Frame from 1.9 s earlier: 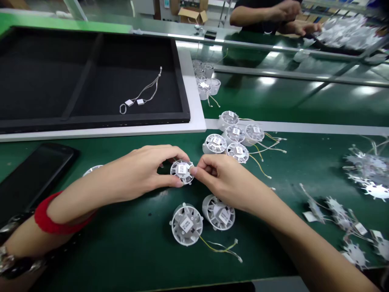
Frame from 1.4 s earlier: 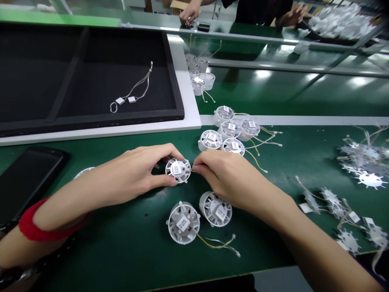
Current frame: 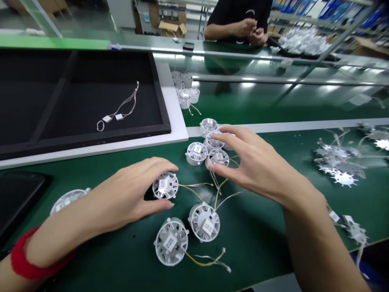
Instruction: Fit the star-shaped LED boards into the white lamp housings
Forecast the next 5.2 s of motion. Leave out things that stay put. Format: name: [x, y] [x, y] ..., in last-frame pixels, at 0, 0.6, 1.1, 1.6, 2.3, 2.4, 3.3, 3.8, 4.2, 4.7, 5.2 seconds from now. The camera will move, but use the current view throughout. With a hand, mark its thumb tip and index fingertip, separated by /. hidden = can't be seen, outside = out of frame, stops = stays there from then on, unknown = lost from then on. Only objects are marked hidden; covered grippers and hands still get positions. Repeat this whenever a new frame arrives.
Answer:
white lamp housing with LED board: [165, 187] [180, 170] [171, 178] [161, 188] hidden hidden [164, 130] hidden hidden hidden hidden
white lamp housing with LED board: [196, 153] [194, 154] [199, 150] [176, 168] [178, 168] [176, 168] [167, 118] [180, 28] [184, 34] [189, 44] hidden
white lamp housing with LED board: [218, 160] [217, 160] [216, 158] [218, 170] [215, 168] [216, 169] [234, 123] [227, 43] [228, 41] [229, 38] [229, 38]
white lamp housing with LED board: [213, 142] [213, 142] [207, 130] hidden hidden hidden hidden hidden hidden [194, 144] [194, 147]
white lamp housing with LED board: [228, 141] [225, 143] [217, 145] [208, 148] [209, 146] [210, 147] [231, 100] [214, 43] [202, 63] [220, 36] [220, 36]
white lamp housing with LED board: [208, 127] [208, 127] [204, 119] [190, 118] stops
left hand: [175, 203]/[175, 175] [188, 176]/[198, 145] [199, 168]/[207, 147] [171, 198]/[185, 159] [168, 180]/[183, 169] [167, 178]/[183, 168] [155, 128]/[180, 121] [186, 39]/[183, 29] [184, 66]/[181, 60] [187, 63]/[184, 64] [194, 137]/[190, 125]
right hand: [209, 164]/[209, 139] [219, 177]/[209, 133] [208, 175]/[193, 131] [211, 187]/[195, 142] [208, 184]/[193, 150] [209, 183]/[193, 151] [224, 152]/[208, 127] [208, 48]/[209, 46] [199, 67]/[201, 64] [192, 88]/[191, 87] [191, 109]/[178, 100]

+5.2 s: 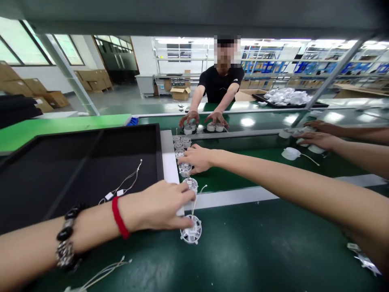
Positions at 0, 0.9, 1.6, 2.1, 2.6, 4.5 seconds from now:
white lamp housing with LED board: [191, 230] [187, 231] [182, 128] hidden hidden hidden
white lamp housing with LED board: [190, 187] [187, 212] [186, 137] hidden hidden hidden
white lamp housing with LED board: outside outside outside outside outside [190, 127]
white lamp housing with LED board: [185, 169] [194, 198] [213, 139] [201, 121] hidden hidden
white lamp housing with LED board: [192, 165] [192, 183] hidden hidden hidden hidden
left hand: [190, 219]/[187, 201] [174, 239]/[187, 230] [184, 133]/[185, 125] [191, 124]/[189, 119] [73, 218]/[94, 170] [189, 127]/[186, 124]
right hand: [191, 173]/[179, 164] [196, 220]/[187, 195] [209, 142]/[211, 140] [202, 119]/[205, 116] [169, 176]/[172, 173] [210, 125]/[213, 121]

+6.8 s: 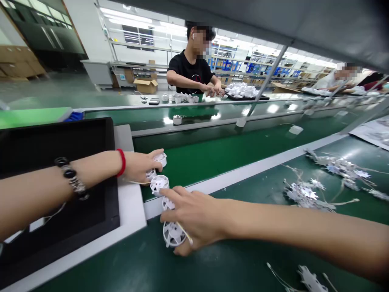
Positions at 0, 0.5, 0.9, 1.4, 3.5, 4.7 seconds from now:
white lamp housing with yellow wire: [159, 185] [162, 177] [169, 245] outside outside outside
white lamp housing with yellow wire: [174, 231] [168, 199] outside outside outside outside
white lamp housing with yellow wire: [168, 204] [178, 225] [188, 246] [173, 291] outside outside
white lamp housing with yellow wire: [160, 159] [159, 162] [154, 209] outside outside outside
white lamp housing with yellow wire: [150, 174] [152, 172] [137, 230] outside outside outside
star-shaped LED board: hidden hidden hidden hidden [253, 265] outside
left hand: [149, 183]/[160, 174] [157, 184]/[160, 176] [134, 259]/[147, 240] outside unknown
right hand: [174, 260]/[161, 222] [164, 223]/[161, 194] outside/[179, 279] outside [262, 259]/[250, 267] outside/[177, 285]

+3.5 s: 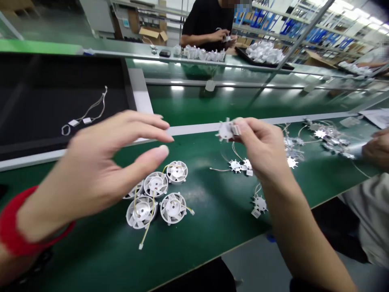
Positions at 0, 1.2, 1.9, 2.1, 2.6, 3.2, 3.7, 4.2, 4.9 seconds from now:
star-shaped LED board: [226, 130] [182, 139] [184, 144] [184, 143] [180, 142] stops
right hand: [232, 121]/[224, 135] [179, 151]/[181, 135] [183, 151]/[178, 140] [184, 152]/[180, 138] [183, 154]/[181, 137] [182, 156]/[185, 156] [189, 150]/[187, 154] [186, 147]/[187, 148] [184, 151]/[184, 158]

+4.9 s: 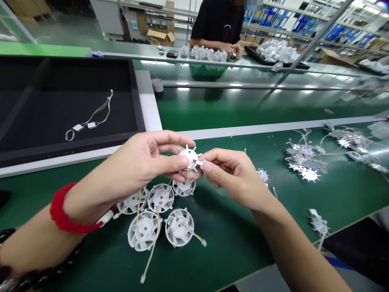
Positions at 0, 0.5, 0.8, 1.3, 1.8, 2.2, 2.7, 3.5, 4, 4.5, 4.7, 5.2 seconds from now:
white lamp housing with yellow wire: [184, 185] [184, 185] [184, 185] [186, 186] [190, 184] [184, 181] [182, 176] stops
star-shaped LED board: [190, 159] [200, 149] [193, 187] [189, 175] [193, 161] [196, 156] [197, 163] [186, 173] [184, 174] stops
left hand: [201, 164]/[194, 147] [194, 160]/[189, 152] [174, 168]/[169, 175] [197, 196]/[179, 192] [201, 193]/[198, 178] [190, 192]/[192, 171] [185, 185]/[188, 167] [188, 185]/[187, 167] [186, 183]/[185, 169] stops
right hand: [195, 167]/[194, 174] [198, 154]/[208, 167] [191, 184]/[202, 190] [190, 174]/[191, 180] [195, 165]/[195, 169] [196, 158]/[200, 163] [198, 165]/[202, 171] [182, 174]/[196, 183] [181, 176]/[197, 179] [187, 176]/[194, 178] [196, 173]/[195, 178] [201, 178]/[201, 183]

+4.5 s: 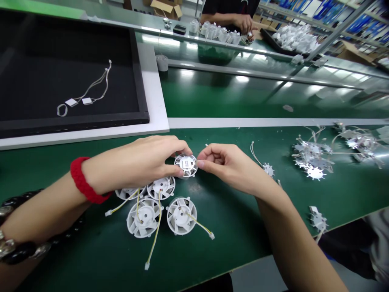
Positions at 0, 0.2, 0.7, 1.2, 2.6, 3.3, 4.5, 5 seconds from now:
white lamp housing with yellow wire: [161, 186] [161, 186] [161, 186] [161, 186] [162, 185] [179, 157] [182, 162] [182, 162]
white lamp housing with yellow wire: [185, 165] [186, 166] [185, 165] [186, 165] [203, 141] stops
star-shaped LED board: [186, 164] [186, 164] [185, 163] [186, 164] [203, 139] stops
star-shaped LED board: [267, 170] [267, 170] [267, 170] [267, 170] [267, 170] [267, 170] [248, 169] [214, 145]
left hand: [188, 170]/[188, 160] [187, 169]/[188, 160] [190, 171]/[191, 158] [193, 161]/[189, 162] [161, 185]/[173, 176] [185, 163]/[167, 150] [190, 173]/[185, 171] [205, 176]/[210, 137]
right hand: [192, 164]/[199, 167] [201, 162]/[200, 168] [205, 168]/[204, 173] [203, 168]/[205, 174] [200, 151]/[197, 139] [198, 148]/[196, 148] [244, 173]/[241, 175] [242, 131]/[249, 142]

